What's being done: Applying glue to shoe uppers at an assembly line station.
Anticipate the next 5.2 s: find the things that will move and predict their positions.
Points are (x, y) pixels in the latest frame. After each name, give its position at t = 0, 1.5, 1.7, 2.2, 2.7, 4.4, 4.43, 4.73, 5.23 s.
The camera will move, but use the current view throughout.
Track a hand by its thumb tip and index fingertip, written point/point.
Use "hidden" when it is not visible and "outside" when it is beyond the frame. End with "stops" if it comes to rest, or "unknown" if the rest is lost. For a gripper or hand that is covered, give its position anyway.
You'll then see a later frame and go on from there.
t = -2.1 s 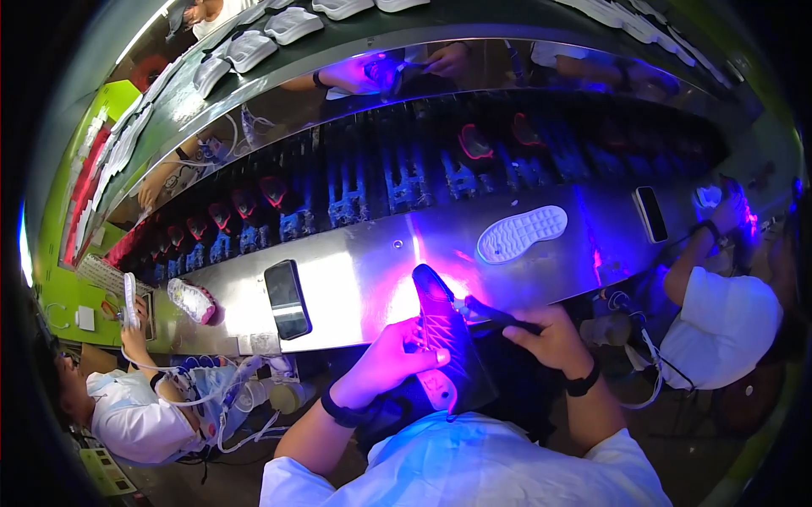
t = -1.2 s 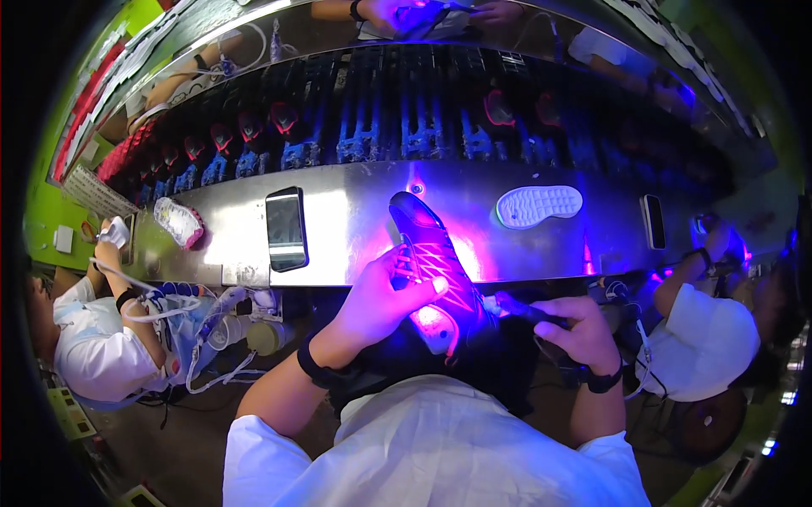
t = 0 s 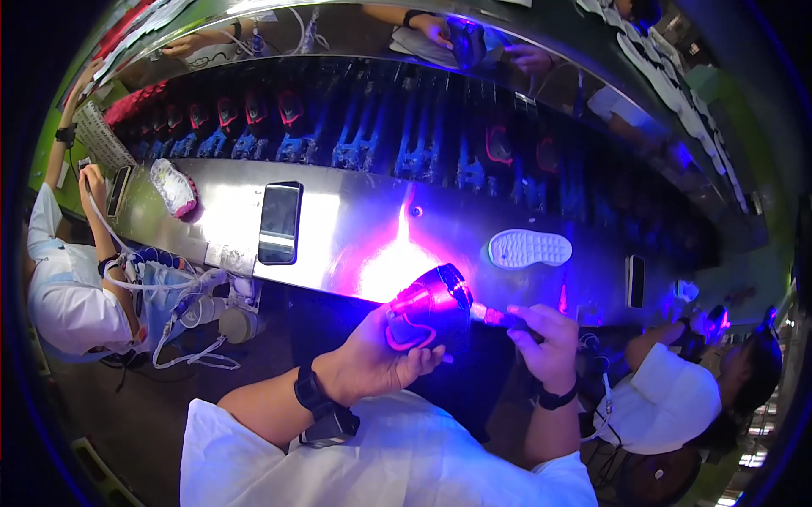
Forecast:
glue brush with hose: (507, 321) (557, 267) (558, 258) (551, 254) (562, 253) (474, 299) (470, 299) (447, 291) (450, 328)
black shoe upper with pink trim: (429, 312) (362, 122) (341, 113) (305, 102) stops
black shoe upper with pink trim: (499, 143) (499, 143) (499, 143) (495, 129) (429, 98) (374, 104) stops
black shoe upper with pink trim: (547, 155) (547, 155) (547, 155) (547, 155) (547, 155) (398, 310) stops
left hand: (408, 294)/(457, 334) (383, 97)/(365, 97) (358, 80)/(351, 71) (502, 110)/(482, 107) (442, 83)/(435, 70) (416, 345)/(407, 296) (415, 352)/(406, 304) (392, 348)/(398, 318) (390, 346)/(399, 321)
right hand: (508, 335)/(510, 306) (547, 294)/(549, 279) (552, 284)/(554, 270) (542, 279)/(546, 264) (553, 279)/(558, 262) (479, 316)/(483, 298) (473, 314)/(476, 296) (451, 305)/(453, 289) (453, 343)/(453, 328)

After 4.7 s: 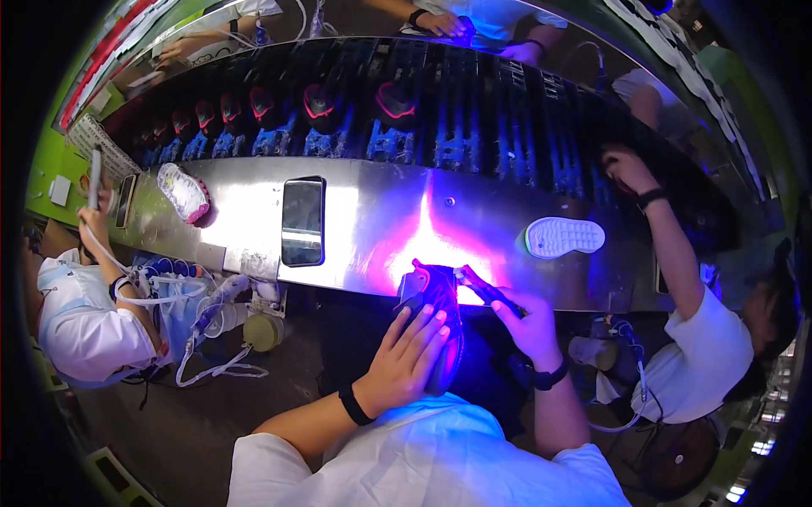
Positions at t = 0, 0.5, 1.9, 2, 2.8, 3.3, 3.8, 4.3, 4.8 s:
glue brush with hose: (488, 292) (493, 330) (545, 355) (545, 355) (578, 293) (569, 291) (552, 299) (561, 306) (570, 340)
black shoe upper with pink trim: (435, 322) (435, 316) (487, 305) (489, 303) (524, 262) (499, 306) (508, 324) (519, 314) (502, 309)
left hand: (437, 358)/(444, 327) (434, 355)/(444, 329) (512, 331)/(516, 289) (514, 326)/(517, 283) (509, 281)/(518, 220) (498, 357)/(510, 282) (528, 359)/(533, 314) (537, 330)/(534, 299) (522, 320)/(505, 290)
right hand: (494, 306)/(495, 289) (498, 346)/(495, 329) (541, 371)/(536, 353) (541, 372)/(536, 354) (567, 310)/(576, 288) (570, 311)/(569, 283) (565, 330)/(564, 307) (563, 329)/(563, 311) (576, 361)/(574, 338)

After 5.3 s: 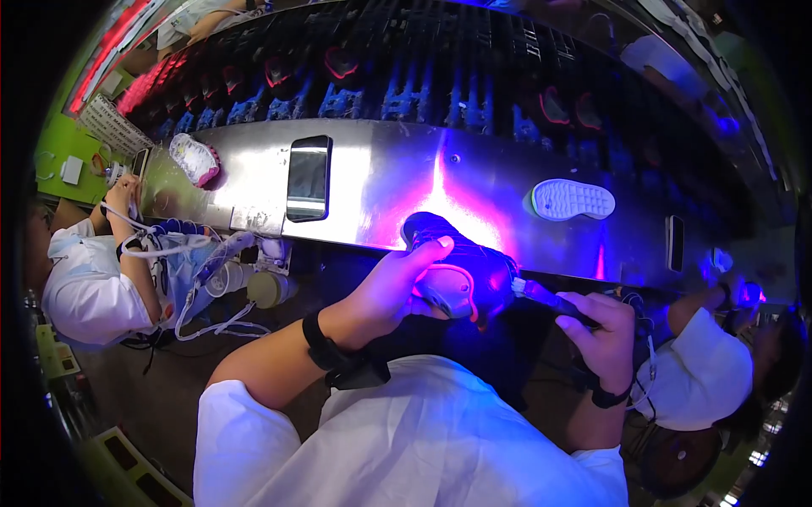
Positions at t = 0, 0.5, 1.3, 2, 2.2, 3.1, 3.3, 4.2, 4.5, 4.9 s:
glue brush with hose: (548, 298) (548, 275) (534, 278) (518, 282) (545, 277) (533, 239) (538, 259) (560, 241) (571, 258) (588, 278)
black shoe upper with pink trim: (459, 270) (464, 255) (439, 280) (439, 271) (430, 298) (479, 258) (487, 247) (448, 212) (454, 106) (397, 74)
left hand: (446, 238)/(462, 261) (443, 234)/(460, 249) (426, 260)/(479, 290) (452, 280)/(443, 205) (411, 265)/(421, 210) (436, 277)/(472, 294) (441, 265)/(479, 273) (424, 238)/(443, 208) (451, 131)/(428, 98) (401, 60)/(384, 53)
right hand: (557, 324)/(562, 293) (563, 302)/(565, 271) (537, 300)/(541, 265) (515, 301)/(524, 276) (536, 304)/(546, 275) (542, 277)/(547, 234) (545, 293)/(549, 254) (557, 263)/(557, 233) (565, 287)/(567, 265) (580, 298)/(586, 280)

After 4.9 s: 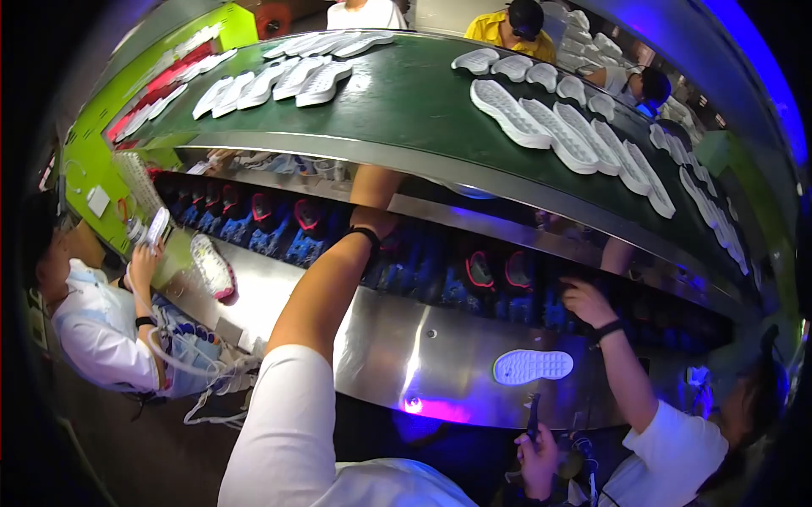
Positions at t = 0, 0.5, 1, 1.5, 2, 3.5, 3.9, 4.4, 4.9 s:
glue brush with hose: (533, 420) (523, 404) (541, 396) (567, 403) (520, 418) (419, 401) (431, 429) (458, 446) (461, 409)
black shoe upper with pink trim: (391, 237) (321, 219) stops
black shoe upper with pink trim: (480, 270) (481, 266) (466, 227) (428, 227) (392, 226) stops
black shoe upper with pink trim: (518, 270) (518, 270) (518, 270) (496, 260) (399, 384) (364, 392) (377, 393) (413, 397) (406, 368)
left hand: (401, 213)/(389, 201) (485, 239)/(468, 226) (489, 213)/(479, 204) (496, 246)/(487, 238) (402, 393)/(417, 380) (360, 419)/(371, 394) (384, 423)/(390, 390) (427, 413)/(427, 376) (419, 385)/(417, 340)
right hand: (523, 436)/(531, 421) (512, 425)/(521, 408) (535, 410)/(544, 396) (557, 419)/(567, 399) (507, 435)/(517, 409) (416, 414)/(420, 394) (428, 444)/(429, 423) (448, 460)/(450, 439) (455, 424)/(465, 404)

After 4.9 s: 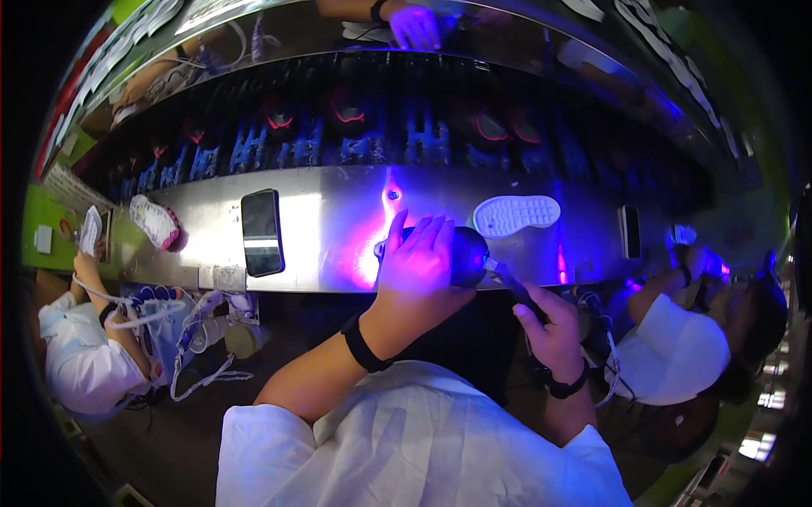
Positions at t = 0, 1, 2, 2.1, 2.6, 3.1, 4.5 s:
glue brush with hose: (516, 289) (529, 275) (499, 295) (495, 313) (522, 323) (545, 325) (545, 299)
black shoe upper with pink trim: (450, 256) (473, 291) (440, 311) (434, 308) (449, 289) (467, 296) (490, 320)
left hand: (465, 273)/(453, 219) (476, 344)/(483, 268) (445, 331)/(449, 297) (439, 322)/(441, 293) (458, 296)/(453, 267) (465, 281)/(462, 268) (461, 285)/(493, 285)
right hand: (515, 308)/(519, 282) (529, 297)/(523, 268) (500, 316)/(497, 286) (499, 332)/(493, 302) (523, 344)/(515, 316) (547, 345)/(544, 318) (538, 314)/(541, 286)

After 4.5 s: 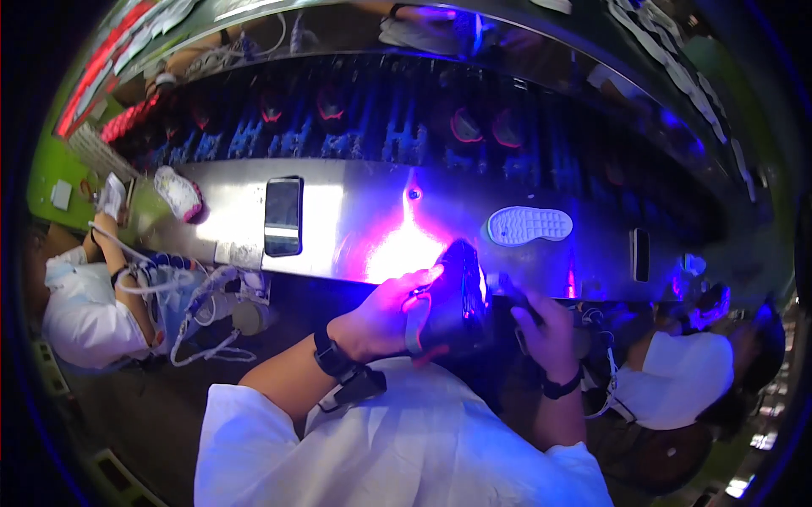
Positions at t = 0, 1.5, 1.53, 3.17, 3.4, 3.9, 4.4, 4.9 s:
glue brush with hose: (518, 297) (487, 286) (489, 292) (511, 294) (525, 284) (532, 271) (580, 268) (577, 294)
black shoe upper with pink trim: (449, 304) (415, 285) (417, 286) (344, 126) (340, 120) (327, 100) stops
black shoe upper with pink trim: (466, 127) (466, 127) (466, 127) (466, 127) (466, 127) (407, 111) (390, 107) (378, 105)
black shoe upper with pink trim: (506, 129) (506, 129) (506, 129) (506, 129) (506, 129) (506, 129) (478, 91) (472, 206)
left hand: (427, 269)/(461, 274) (414, 278)/(469, 323) (411, 276)/(468, 322) (362, 105)/(347, 105) (348, 94)/(339, 94) (414, 95)/(396, 99) (473, 78)/(457, 72) (446, 217)/(452, 186)
right hand: (510, 311)/(514, 283) (502, 305)/(500, 275) (503, 310)/(501, 280) (500, 318)/(507, 295) (512, 309)/(519, 292) (523, 293)/(526, 280) (575, 287)/(580, 272) (569, 311)/(576, 284)

